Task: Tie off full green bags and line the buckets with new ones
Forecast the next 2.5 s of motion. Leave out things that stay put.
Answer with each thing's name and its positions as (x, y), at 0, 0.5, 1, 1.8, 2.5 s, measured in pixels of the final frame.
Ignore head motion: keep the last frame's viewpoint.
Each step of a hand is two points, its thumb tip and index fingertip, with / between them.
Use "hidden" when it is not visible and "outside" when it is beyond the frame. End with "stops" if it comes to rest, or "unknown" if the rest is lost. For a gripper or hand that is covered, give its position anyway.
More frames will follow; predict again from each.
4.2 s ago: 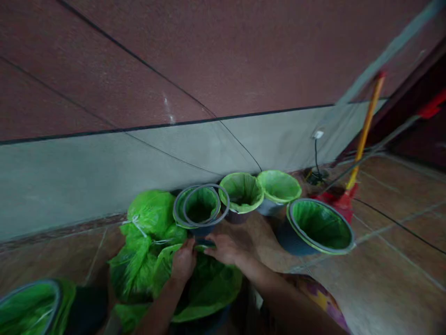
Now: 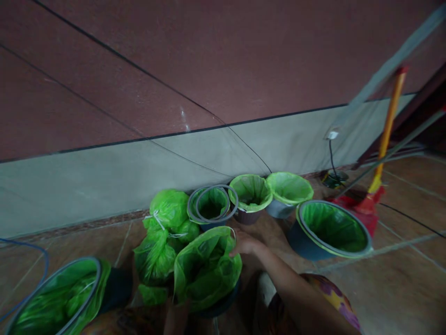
filled green drawstring bag: hidden (203, 267) (209, 269) (209, 275) (212, 266)

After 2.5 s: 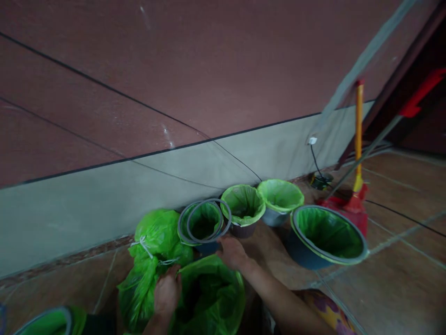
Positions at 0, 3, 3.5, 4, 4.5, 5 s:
filled green drawstring bag: (208, 298) (203, 305) (206, 316) (203, 310) (203, 297) (200, 296)
left hand: (177, 274)/(181, 266) (168, 317)/(170, 324) (176, 293)/(181, 284) (193, 252)/(199, 249) (204, 269)/(209, 268) (197, 254)/(201, 264)
right hand: (220, 251)/(217, 246) (225, 247)/(221, 250) (209, 242)/(208, 245) (189, 284)/(192, 286) (199, 241)/(200, 255) (201, 238)/(207, 240)

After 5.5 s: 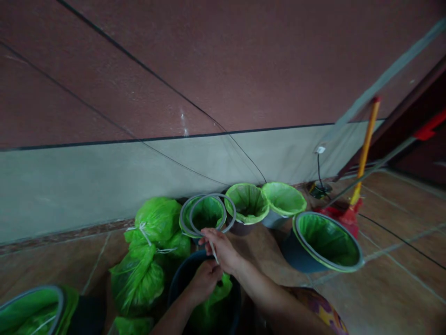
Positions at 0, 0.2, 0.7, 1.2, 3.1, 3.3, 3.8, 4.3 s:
filled green drawstring bag: (213, 303) (206, 299) (207, 297) (211, 302) (207, 283) (206, 280) (211, 281) (206, 282)
left hand: (226, 267)/(222, 277) (211, 249)/(208, 265) (209, 259)/(211, 262) (204, 256)/(213, 259) (202, 244)/(197, 255) (205, 250)/(201, 259) (215, 258)/(211, 270) (208, 261)/(207, 262)
right hand: (202, 230)/(203, 236) (207, 246)/(206, 248) (219, 263)/(218, 270) (208, 259)/(204, 258) unknown

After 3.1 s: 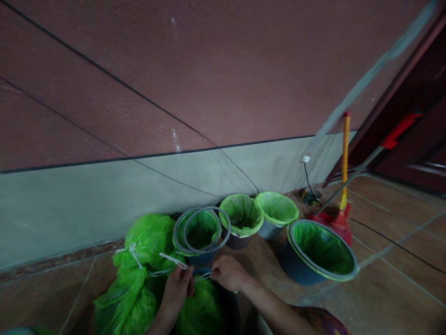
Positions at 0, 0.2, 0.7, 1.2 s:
left hand: (196, 264)/(191, 276) (200, 270)/(196, 281) (211, 278)/(207, 292) (203, 282)/(202, 283)

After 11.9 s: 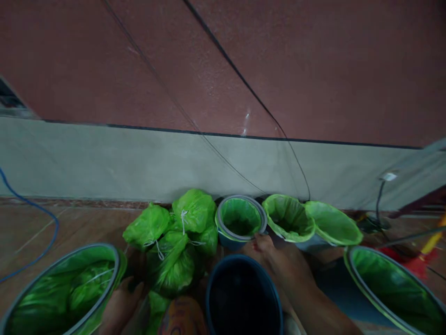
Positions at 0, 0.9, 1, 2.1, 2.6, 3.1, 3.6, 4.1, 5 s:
empty green bag: (156, 312) (158, 324) (155, 322) hidden outside outside outside outside outside
left hand: (142, 285)/(140, 284) (165, 309)/(165, 313) (149, 308)/(148, 309) (224, 328)/(215, 308) outside (138, 309)/(138, 301) outside/(203, 322) outside/(138, 302) (115, 334)/(127, 313)

